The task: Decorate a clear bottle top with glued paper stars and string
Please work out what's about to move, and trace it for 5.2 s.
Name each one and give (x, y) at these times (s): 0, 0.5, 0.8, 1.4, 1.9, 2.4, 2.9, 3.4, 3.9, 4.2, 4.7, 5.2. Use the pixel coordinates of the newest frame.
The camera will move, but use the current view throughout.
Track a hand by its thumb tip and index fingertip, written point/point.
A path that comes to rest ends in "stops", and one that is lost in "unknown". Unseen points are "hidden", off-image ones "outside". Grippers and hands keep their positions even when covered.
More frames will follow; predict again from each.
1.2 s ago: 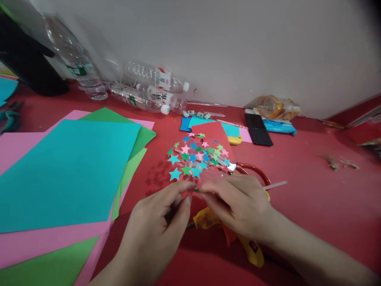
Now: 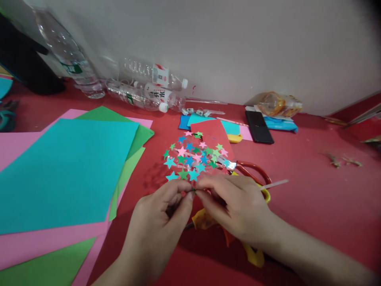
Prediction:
green paper star: (194, 190) (192, 188) (193, 188) (192, 185) (194, 186) (193, 188) (186, 182) (175, 181) (175, 180) (176, 181) (184, 181) (183, 183)
left hand: (188, 194)/(192, 197) (192, 188)/(191, 191) (192, 188)/(191, 191) (193, 187)/(191, 190) (190, 188)/(192, 192) (186, 190)/(192, 186) (175, 188)/(184, 178) (170, 180)/(170, 186) (168, 180)/(172, 186) (168, 182)/(171, 181) (174, 179)/(165, 186) (163, 179)/(161, 191)
right hand: (201, 193)/(198, 192) (204, 193)/(199, 192) (205, 193)/(200, 192) (208, 191)/(202, 190) (209, 193)/(203, 190) (205, 194)/(199, 187) (221, 183)/(212, 178) (215, 189)/(207, 189) (182, 183)/(184, 179) (184, 180)/(188, 181) (191, 182)/(194, 183) (191, 181)/(193, 181)

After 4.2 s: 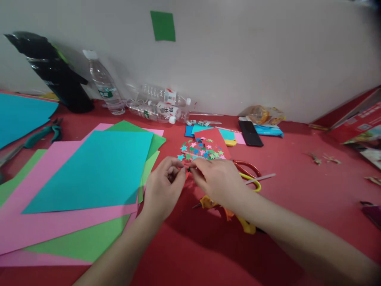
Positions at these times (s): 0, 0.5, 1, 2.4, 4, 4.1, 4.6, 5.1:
yellow hot glue gun: (222, 207) (222, 207) (222, 207) (222, 207) (222, 207) (222, 207) (225, 198) (237, 204)
left hand: (183, 170)/(185, 169) (187, 167)/(182, 171) (181, 164)/(180, 173) (178, 158)/(178, 170) (187, 161)/(176, 158) (186, 160)/(176, 158) (192, 176)/(191, 179) (206, 189)/(204, 195)
right hand: (194, 168)/(196, 171) (199, 169)/(201, 172) (199, 167)/(200, 170) (198, 171)/(198, 174) (233, 170)/(224, 164) (234, 170)/(225, 165) (234, 209)/(243, 211) (246, 211)/(252, 212)

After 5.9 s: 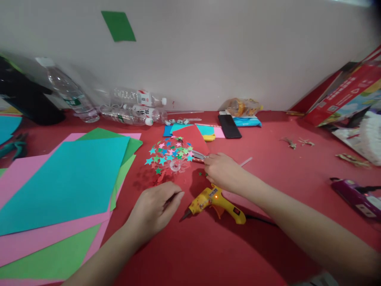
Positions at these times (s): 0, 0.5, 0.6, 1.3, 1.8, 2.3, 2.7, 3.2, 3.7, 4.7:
yellow hot glue gun: (214, 199) (214, 199) (214, 199) (214, 199) (211, 195) (218, 173) (221, 172) (221, 189) stops
green paper star: (200, 174) (200, 174) (197, 182) (187, 197) (160, 173) (156, 171) (168, 181) (170, 182) stops
left hand: (180, 194)/(179, 201) (186, 197)/(185, 206) (189, 197)/(189, 204) (185, 199)/(184, 207) (157, 179)/(157, 186) (152, 174)/(151, 177) (165, 184)/(166, 190) (168, 185)/(169, 191) stops
right hand: (211, 173)/(211, 176) (207, 172)/(205, 176) (201, 178)/(199, 184) (194, 194)/(193, 202) (225, 206)/(228, 202) (227, 192)/(217, 182) (216, 189)/(210, 190) (209, 198)/(214, 208) (209, 196)/(221, 211) (208, 197)/(205, 202)

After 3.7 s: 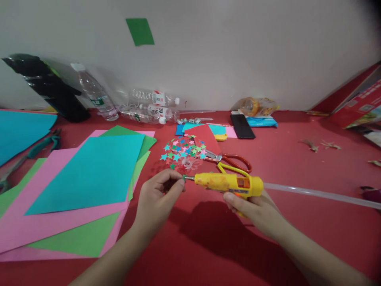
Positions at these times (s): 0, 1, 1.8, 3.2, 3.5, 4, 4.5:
yellow hot glue gun: (234, 186) (234, 186) (233, 188) (213, 201) stops
green paper star: (184, 178) (185, 178) (186, 178) (190, 189) (192, 191) (192, 182) (192, 175)
left hand: (182, 181)/(184, 187) (182, 180)/(184, 187) (180, 182)/(184, 188) (187, 190)/(186, 196) (190, 191)/(188, 198) (186, 182)/(192, 166) (183, 176)/(188, 172)
right hand: (222, 193)/(234, 209) (221, 193)/(217, 199) (221, 197)/(217, 196) (195, 188)/(194, 190) (194, 190)/(195, 193) (204, 170)/(203, 172) (197, 173)/(196, 174)

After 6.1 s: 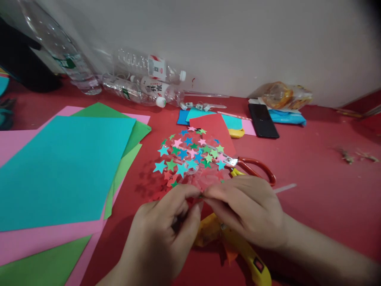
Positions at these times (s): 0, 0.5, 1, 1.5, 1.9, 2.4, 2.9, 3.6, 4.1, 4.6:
green paper star: (201, 195) (193, 192) (191, 187) (192, 186) (193, 187) (188, 182) (183, 187) stops
left hand: (191, 203)/(200, 200) (194, 196)/(194, 200) (191, 190)/(189, 186) (193, 186)/(190, 184) (191, 189)/(190, 188) (186, 189)/(188, 184) (170, 192)/(178, 184) (179, 196)/(187, 178) (161, 189)/(169, 172) (157, 191)/(167, 176)
right hand: (209, 197)/(210, 207) (229, 179)/(223, 181) (240, 164)/(236, 167) (237, 168)/(232, 168) (235, 173)/(231, 174) (237, 175)/(230, 176) (245, 168)/(241, 171) (233, 192)/(229, 193) (208, 194)/(212, 189) (208, 189)/(209, 192)

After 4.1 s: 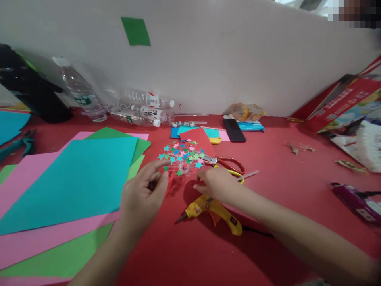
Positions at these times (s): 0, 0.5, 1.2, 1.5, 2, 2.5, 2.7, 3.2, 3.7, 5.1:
yellow hot glue gun: (211, 207) (211, 207) (211, 207) (211, 207) (211, 203) (209, 204) (210, 195) (238, 179) (236, 189) (235, 189)
red paper star: hidden hidden (197, 191) (199, 194) (181, 181) (162, 165) (163, 165) (181, 177) (185, 179) (187, 180)
left hand: (166, 173)/(170, 165) (164, 174)/(169, 167) (197, 193)/(198, 199) (199, 193)/(198, 202) (181, 178)/(179, 184) (160, 165)/(162, 170) (161, 165)/(162, 170) (180, 177)/(179, 182) (183, 184)/(185, 188) (184, 185)/(185, 190)
right hand: (198, 185)/(201, 182) (198, 182)/(199, 185) (201, 191)/(199, 194) (204, 194)/(202, 197) (216, 200)/(229, 202) (219, 206)/(222, 200) (228, 209)/(219, 193) (229, 193)/(222, 194) (223, 197)/(220, 203) (223, 196)/(210, 184)

